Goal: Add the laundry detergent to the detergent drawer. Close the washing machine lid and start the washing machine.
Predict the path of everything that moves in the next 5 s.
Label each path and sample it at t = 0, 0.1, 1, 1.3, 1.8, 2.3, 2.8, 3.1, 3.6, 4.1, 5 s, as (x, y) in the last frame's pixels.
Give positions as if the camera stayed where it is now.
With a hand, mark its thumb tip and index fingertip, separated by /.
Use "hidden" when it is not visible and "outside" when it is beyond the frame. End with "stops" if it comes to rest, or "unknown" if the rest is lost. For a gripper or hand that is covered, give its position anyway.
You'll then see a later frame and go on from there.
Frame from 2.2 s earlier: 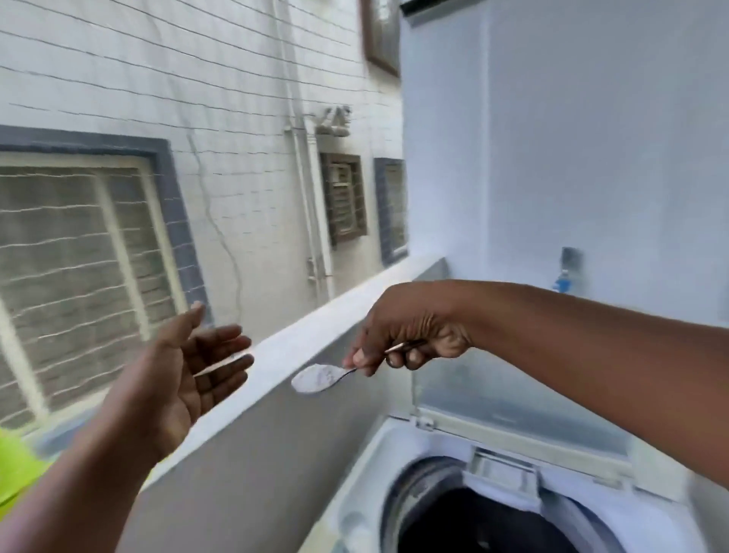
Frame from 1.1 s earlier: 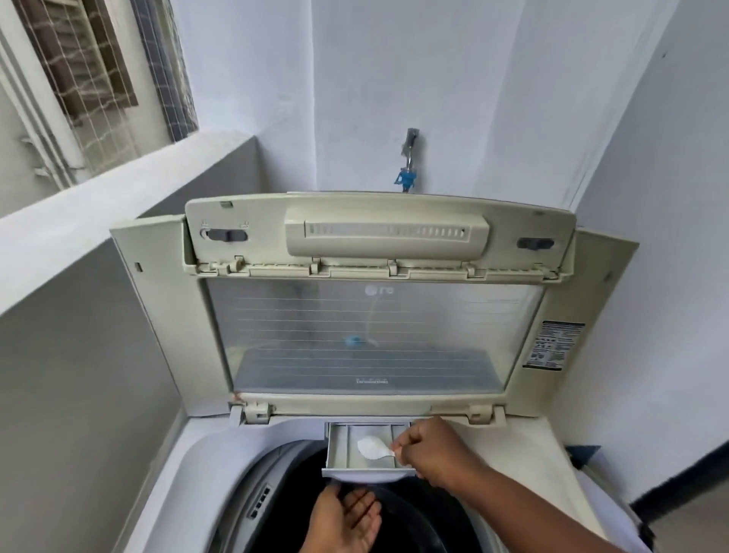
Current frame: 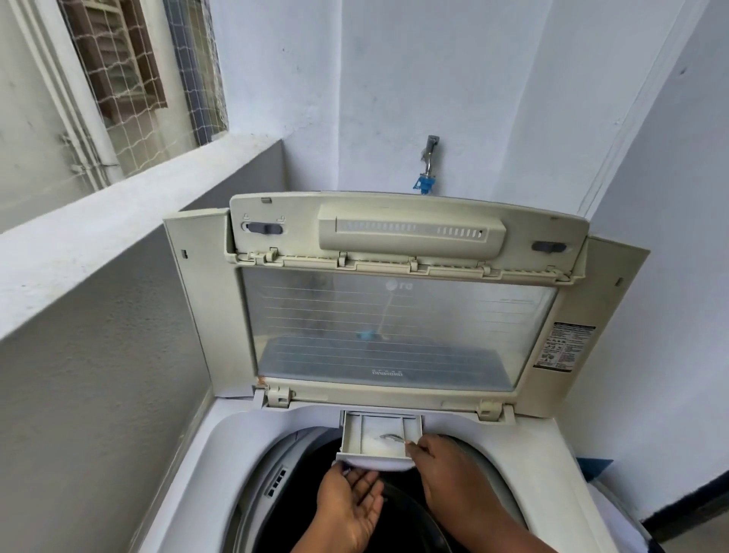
white detergent drawer: (379, 441) (379, 441) (379, 441) (379, 441) (379, 441) (379, 441) (379, 441) (379, 441) (379, 441) (381, 440) (383, 423)

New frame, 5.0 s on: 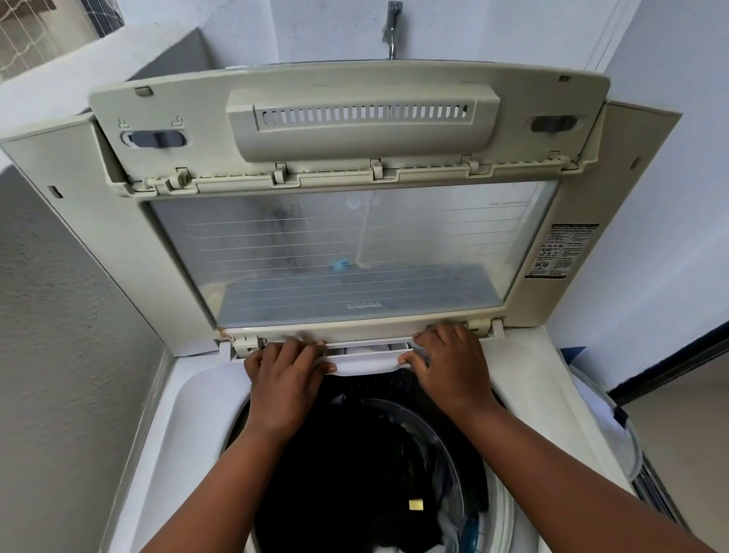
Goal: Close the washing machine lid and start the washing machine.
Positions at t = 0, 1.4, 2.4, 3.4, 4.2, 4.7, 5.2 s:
white detergent drawer: (367, 356) (366, 356) (369, 353) (364, 415) hidden hidden hidden
washing machine lid with window: (358, 234) (358, 234) (358, 234) (364, 253) (401, 469) (388, 509) (387, 519)
left hand: (328, 361)/(319, 349) (326, 359)/(317, 350) (327, 364)/(314, 360) (333, 156)/(269, 83) outside/(343, 551) outside outside
right hand: (405, 362)/(418, 347) (409, 355)/(418, 349) (414, 357)/(422, 347) (355, 115)/(414, 94) outside outside outside

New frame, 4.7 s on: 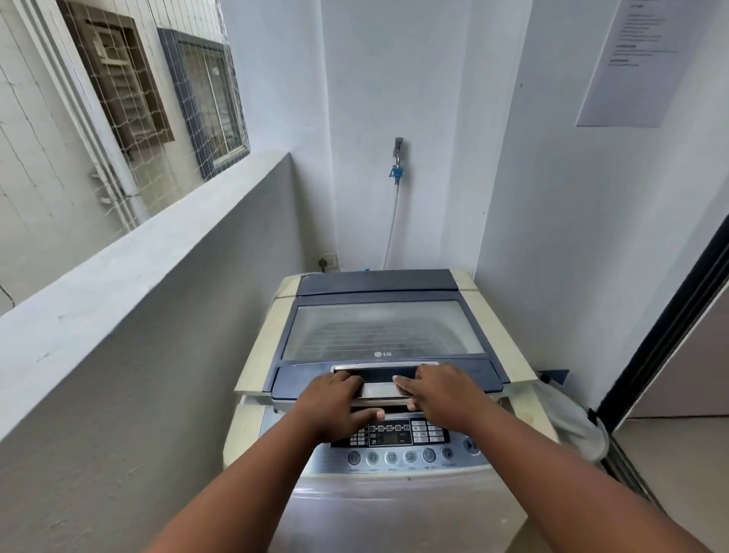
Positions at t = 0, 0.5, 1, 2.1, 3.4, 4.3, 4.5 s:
left hand: (382, 412)/(361, 387) (386, 482)/(363, 386) (380, 482)/(353, 410) (343, 487)/(314, 411) (346, 482)/(310, 420) (348, 482)/(315, 411) (348, 482)/(315, 410)
right hand: (410, 393)/(395, 372) (415, 452)/(412, 393) (400, 481)/(421, 419) (473, 476)/(489, 440) (477, 483)/(488, 415) (371, 508)/(367, 443) (370, 488)/(367, 444)

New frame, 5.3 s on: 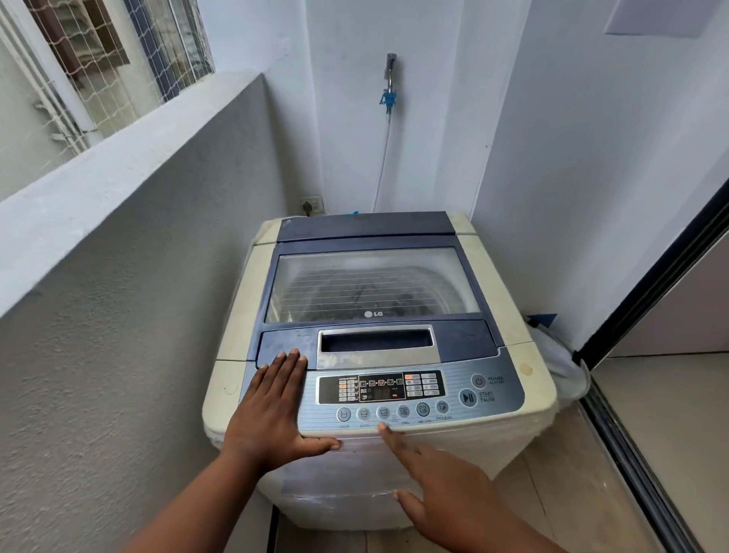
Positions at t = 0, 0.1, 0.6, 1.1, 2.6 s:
right hand: (388, 490)/(376, 416) (407, 477)/(401, 407) (470, 430)/(465, 386) (482, 425)/(455, 377) unknown

